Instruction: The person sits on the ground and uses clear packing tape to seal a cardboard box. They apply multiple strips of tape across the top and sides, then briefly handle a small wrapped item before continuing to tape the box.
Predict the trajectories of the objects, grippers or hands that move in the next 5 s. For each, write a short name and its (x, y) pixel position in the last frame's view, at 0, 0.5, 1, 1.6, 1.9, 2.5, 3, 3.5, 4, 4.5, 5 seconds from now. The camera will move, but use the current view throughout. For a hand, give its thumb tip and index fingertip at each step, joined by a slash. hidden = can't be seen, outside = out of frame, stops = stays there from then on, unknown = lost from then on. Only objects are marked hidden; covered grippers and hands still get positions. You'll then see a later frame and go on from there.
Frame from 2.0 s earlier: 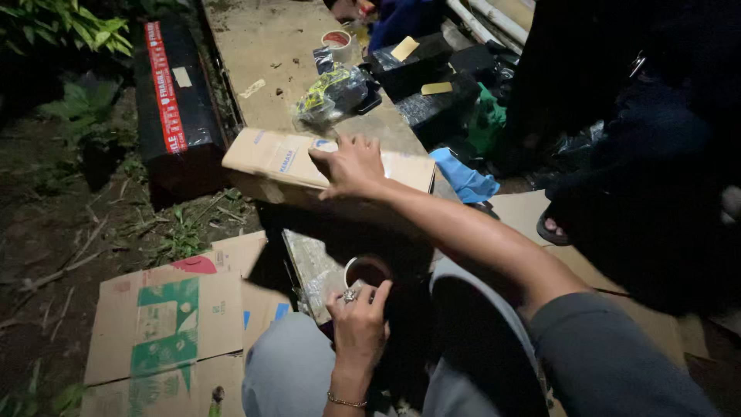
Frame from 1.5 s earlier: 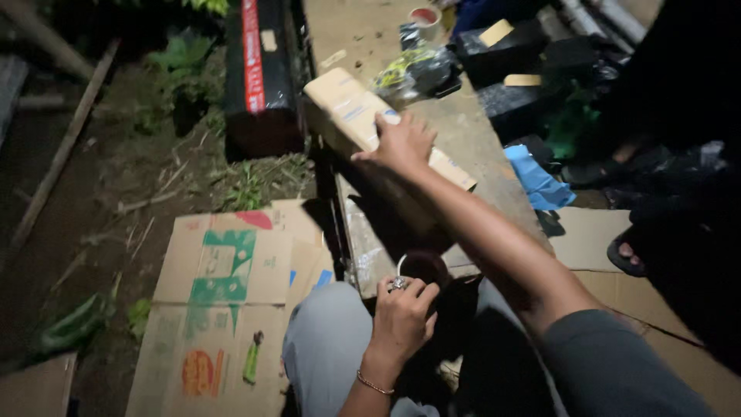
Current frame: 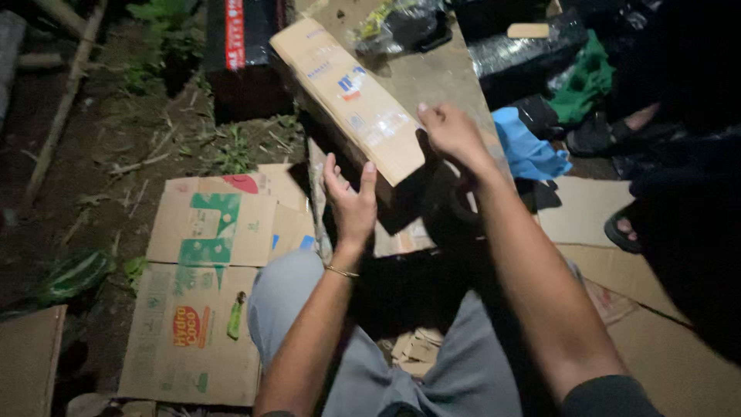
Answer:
long cardboard box: (350, 107) (329, 105) (322, 112) (318, 180) (317, 181) (333, 222) (305, 214) (288, 218) (280, 223) (273, 220) (277, 216)
left hand: (372, 171)/(332, 155) (323, 169)/(320, 142) (316, 171)/(292, 133) (367, 251)/(277, 144) (313, 210)/(247, 145) (315, 265)/(326, 162) (255, 238)/(315, 157) (270, 230)/(249, 184) (258, 239)/(230, 193) (252, 229)/(238, 198) (259, 223)/(252, 207)
right hand: (425, 113)/(430, 120) (395, 127)/(379, 127) (386, 152)/(361, 158) (408, 133)/(349, 157) (377, 162)/(355, 193) (387, 233)/(384, 227) (341, 244)/(356, 207) (325, 245)/(333, 231) (318, 258)/(329, 237) (309, 237)/(322, 230) (307, 239)/(321, 230)

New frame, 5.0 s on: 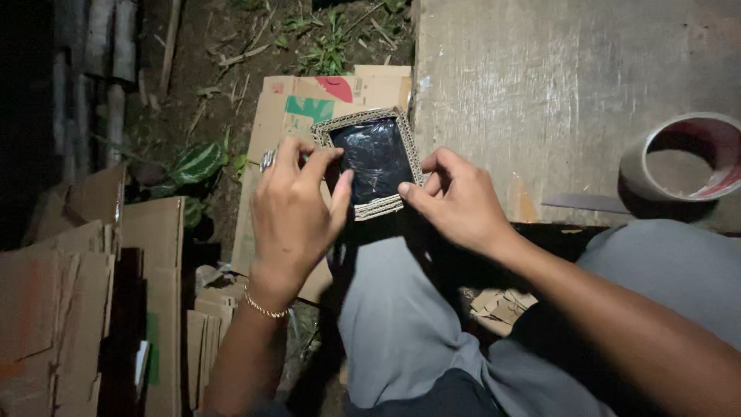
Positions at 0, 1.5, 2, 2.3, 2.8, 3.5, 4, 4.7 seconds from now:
long cardboard box: (368, 162) (367, 167) (370, 161) (374, 159) (381, 159) (381, 165) stops
left hand: (345, 174)/(337, 153) (370, 197)/(361, 186) (384, 192)/(374, 183) (385, 188)/(375, 180) (390, 183)/(384, 185) (385, 190)/(381, 185) (389, 196)/(380, 185) (401, 195)/(338, 161)
right hand: (404, 188)/(423, 175) (415, 186)/(410, 164) (413, 181)/(413, 160) (421, 183)/(420, 165) (426, 175)/(424, 159) (441, 171)/(436, 155) (431, 191)/(421, 168) (437, 198)/(428, 174)

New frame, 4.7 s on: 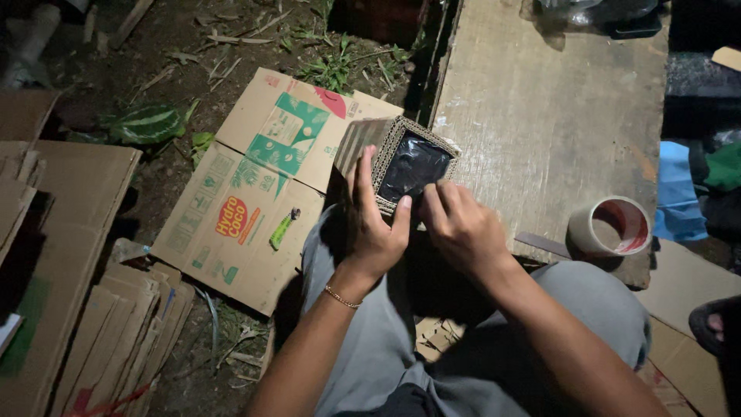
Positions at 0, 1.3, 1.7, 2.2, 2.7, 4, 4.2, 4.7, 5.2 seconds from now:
left hand: (404, 198)/(364, 149) (402, 197)/(365, 150) (401, 197)/(364, 148) (405, 184)/(365, 143) (404, 191)/(369, 151) (411, 186)/(378, 155) (410, 186)/(383, 156) (416, 184)/(418, 178) (392, 169)/(391, 168)
right hand: (429, 210)/(430, 187) (429, 204)/(423, 177) (427, 179)/(431, 175) (430, 176)/(435, 172) (410, 187)/(419, 168) (433, 167)/(440, 177) (461, 172)/(461, 180) (472, 188)/(467, 193) (463, 191)/(459, 196)

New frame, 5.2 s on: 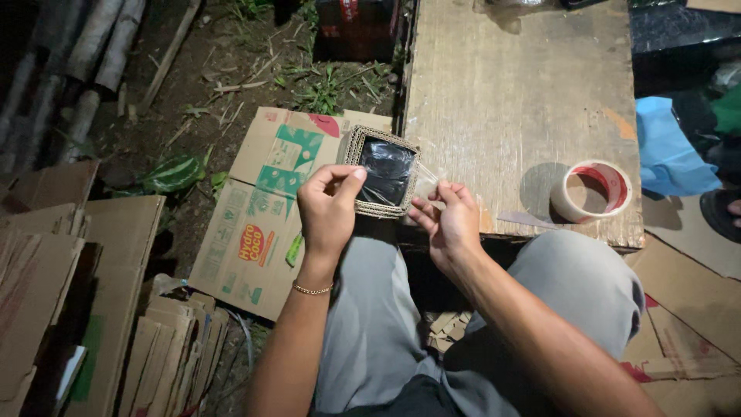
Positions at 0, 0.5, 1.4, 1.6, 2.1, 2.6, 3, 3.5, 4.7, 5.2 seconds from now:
long cardboard box: (381, 171) (380, 171) (381, 174) (381, 172) (342, 182) (326, 153) (272, 144) (325, 165) (473, 96) (437, 107)
left hand: (360, 171)/(360, 170) (328, 163)/(329, 161) (337, 102)/(336, 146) (366, 122)/(343, 161) (308, 144)/(348, 159) (275, 174)/(307, 164) (246, 215)/(276, 181) (328, 310)/(278, 213) (448, 189)/(391, 85) (392, 179)/(397, 130)
right hand: (443, 183)/(441, 188) (444, 183)/(441, 189) (446, 177)/(431, 180) (447, 174)/(432, 178) (408, 163)/(391, 170) (415, 227)/(397, 237) (406, 230)/(393, 244) (382, 256)/(381, 266) (491, 172)/(473, 141) (470, 133)/(447, 136)

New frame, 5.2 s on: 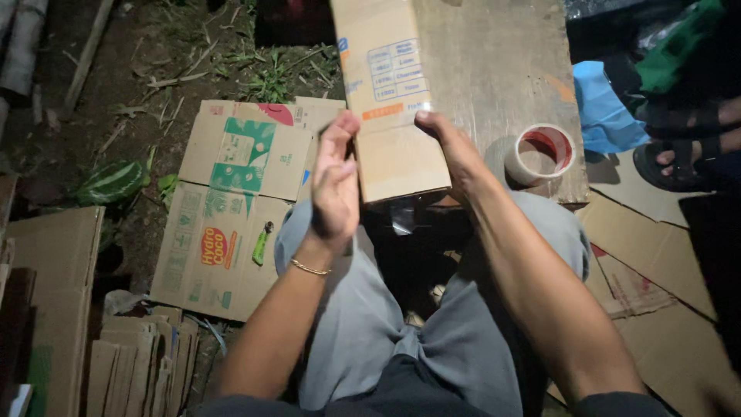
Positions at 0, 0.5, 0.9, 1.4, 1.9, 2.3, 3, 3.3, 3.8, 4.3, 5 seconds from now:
left hand: (350, 164)/(351, 115) (366, 222)/(363, 213) (399, 225)/(400, 234) (394, 229)/(397, 240) (398, 216)/(418, 161) (410, 204)/(413, 158) (393, 208)/(379, 130) (415, 188)/(366, 129) (411, 189)/(356, 134) (423, 189)/(343, 112) (420, 172)/(366, 133)
right hand: (422, 114)/(400, 120) (464, 115)/(451, 116) (497, 155)/(492, 146) (420, 231)/(402, 199) (432, 232)/(407, 196) (437, 189)/(436, 188) (472, 168)/(434, 167) (485, 78)/(412, 121) (473, 22)/(439, 54) (495, 148)/(449, 146) (482, 141)/(436, 137)

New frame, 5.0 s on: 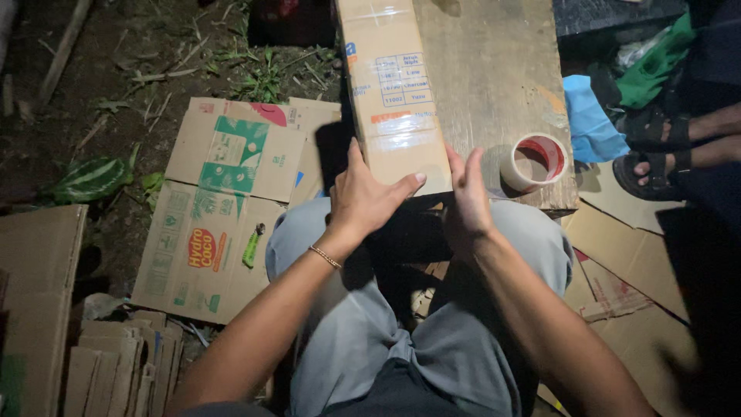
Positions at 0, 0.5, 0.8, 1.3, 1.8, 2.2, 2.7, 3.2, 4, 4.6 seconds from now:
long cardboard box: (394, 93) (369, 80) (324, 117) (317, 95) (322, 143) (339, 135) (348, 142) (362, 139) (376, 134) (376, 134)
roll of clear packing tape: (534, 162) (534, 162) (534, 162) (534, 162) (534, 162) (534, 162) (534, 162) (534, 162) (497, 221) (463, 273)
left hand: (420, 179)/(363, 137) (367, 164)/(367, 152) (291, 153)/(320, 142) (368, 170)/(361, 154) (390, 169)/(386, 163) (369, 238)/(346, 155) (382, 194)/(417, 101) (390, 192)/(429, 99) (583, 213)/(612, 183) (463, 244)/(459, 241)
right hand: (482, 150)/(433, 142) (511, 153)/(464, 152) (420, 171)/(404, 165) (382, 169)/(418, 119) (421, 142)/(424, 144) (460, 90)/(443, 99) (594, 78)/(573, 66) (581, 126)/(574, 122) (729, 358)/(727, 352) (445, 316)/(477, 278)

